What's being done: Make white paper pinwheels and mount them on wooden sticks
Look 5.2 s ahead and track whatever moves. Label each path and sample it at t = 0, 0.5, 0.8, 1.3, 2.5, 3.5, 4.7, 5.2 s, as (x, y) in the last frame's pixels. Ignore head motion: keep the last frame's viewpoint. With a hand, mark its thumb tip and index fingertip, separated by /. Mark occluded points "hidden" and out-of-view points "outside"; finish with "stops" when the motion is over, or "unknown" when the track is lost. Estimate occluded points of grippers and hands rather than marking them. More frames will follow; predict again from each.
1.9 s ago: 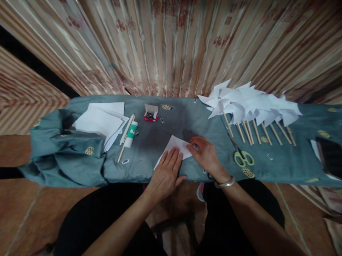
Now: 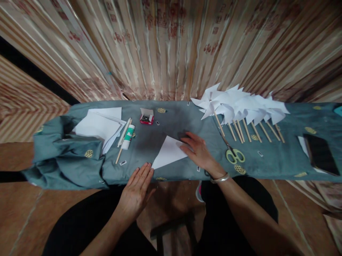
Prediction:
white paper square: (171, 152) (176, 135) (172, 135) (183, 141) (173, 119) (154, 108) (164, 109) (163, 109)
green-handled scissors: (230, 149) (230, 149) (230, 149) (230, 149) (186, 152) (178, 148) (181, 146) (181, 146)
left hand: (152, 185)/(155, 169) (153, 181)/(155, 168) (149, 142)/(159, 143) (164, 143)/(165, 138) (158, 120)/(157, 122) (139, 113)/(138, 113) (149, 115)/(148, 111) (149, 114)/(149, 111)
right hand: (182, 146)/(180, 141) (191, 137)/(189, 137) (190, 143)/(185, 142) (203, 154)/(195, 153) (189, 166)/(188, 156) (179, 158)/(171, 151) (185, 153)/(175, 148) (183, 154)/(175, 148)

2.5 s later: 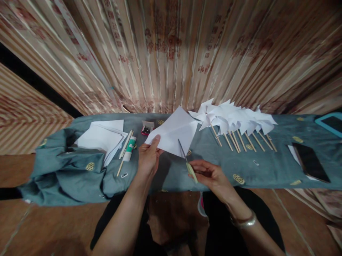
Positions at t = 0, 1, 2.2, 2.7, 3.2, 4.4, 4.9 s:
white paper square: (175, 132) (156, 121) (166, 123) (165, 123) (164, 123) (166, 124) (166, 125)
green-handled scissors: (188, 163) (180, 159) (183, 157) stops
left hand: (162, 134)/(160, 135) (143, 126)/(142, 126) (152, 128)/(151, 124) (153, 127)/(152, 125) (152, 127)/(150, 124) (155, 128)/(154, 128) (155, 128)/(154, 128)
right hand: (191, 177)/(190, 167) (181, 169)/(173, 162) (187, 164)/(176, 159) (185, 165)/(176, 159) (182, 166)/(177, 160) (182, 162)/(177, 158) (181, 162)/(176, 158)

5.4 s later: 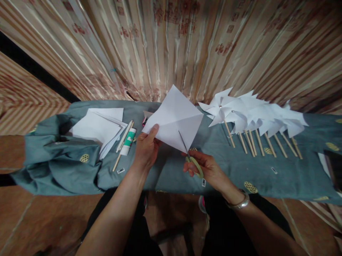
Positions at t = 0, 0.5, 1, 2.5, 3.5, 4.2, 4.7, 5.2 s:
white paper square: (175, 120) (176, 121) (178, 122) (183, 125) (181, 124) (178, 122) (169, 122) (193, 153)
green-handled scissors: (189, 156) (190, 155) (191, 155) (193, 155) (192, 155) (190, 157) (214, 160) (220, 138)
left hand: (160, 123)/(159, 122) (162, 124)/(160, 123) (164, 125)/(162, 125) (168, 127)/(167, 127) (166, 126)/(165, 126) (164, 125)/(163, 124) (156, 123)/(154, 122) (184, 141)/(181, 144)
right hand: (186, 165)/(183, 156) (187, 162)/(183, 157) (187, 161)/(183, 157) (189, 158)/(185, 156) (187, 159)/(186, 160) (186, 161)/(184, 161) (225, 169)/(204, 161) (209, 149)/(211, 139)

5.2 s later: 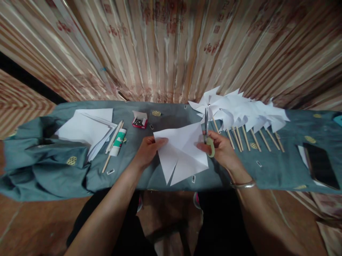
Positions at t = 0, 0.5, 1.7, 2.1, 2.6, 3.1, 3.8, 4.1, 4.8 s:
white paper square: (181, 151) (183, 131) (148, 117) (155, 119) (155, 119) (155, 118) (154, 119) (159, 120) (161, 122)
green-handled scissors: (206, 135) (210, 127) (171, 164) (171, 160) stops
left hand: (171, 140)/(170, 143) (178, 145)/(181, 138) (157, 127)/(148, 120) (163, 129)/(155, 126) (163, 130)/(156, 126) (161, 130)/(156, 126) (159, 129)/(156, 125) (162, 131)/(159, 127) (164, 133)/(160, 127)
right hand: (196, 146)/(199, 137) (196, 134)/(201, 130) (166, 173)/(165, 169) (166, 170)/(165, 166) (166, 170)/(165, 166) (164, 170)/(165, 165) (163, 170)/(165, 166) (164, 169)/(166, 165) (164, 168)/(166, 163)

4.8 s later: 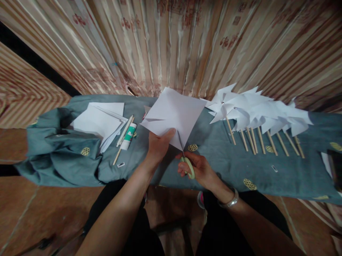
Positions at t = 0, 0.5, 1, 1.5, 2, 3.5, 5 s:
white paper square: (174, 117) (175, 118) (175, 118) (176, 118) (178, 120) (180, 122) (165, 113)
green-handled scissors: (184, 156) (184, 156) (185, 155) (185, 156) (186, 155) (187, 155) (202, 151)
left hand: (176, 129)/(172, 123) (176, 130)/(173, 125) (177, 130)/(174, 127) (177, 130)/(174, 127) (179, 132)/(175, 129) (180, 134)/(177, 133) (170, 125)/(163, 120)
right hand: (175, 165)/(176, 159) (175, 164)/(176, 159) (177, 162)/(176, 160) (176, 163)/(176, 159) (175, 162)/(177, 158) (177, 160)/(181, 157) (197, 158)/(196, 157)

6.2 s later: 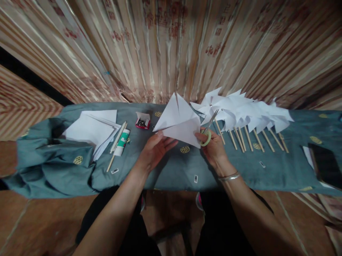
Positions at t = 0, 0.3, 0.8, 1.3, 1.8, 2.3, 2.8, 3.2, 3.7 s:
white paper square: (179, 122) (170, 128) (152, 114) (157, 116) (158, 118) (158, 118) stops
green-handled scissors: (207, 128) (197, 133) (183, 153) (181, 156) stops
left hand: (165, 131)/(169, 130) (168, 133)/(168, 129) (143, 122)/(142, 114) (149, 123)/(150, 117) (150, 124)/(152, 118) (151, 124)/(153, 119) (150, 125)/(149, 118) (150, 125)/(149, 118) (152, 126)/(152, 119)
right hand: (194, 134)/(198, 131) (184, 139)/(189, 135) (181, 156)/(175, 156) (176, 165)/(175, 163) (176, 165)/(176, 163) (175, 165)/(176, 163) stops

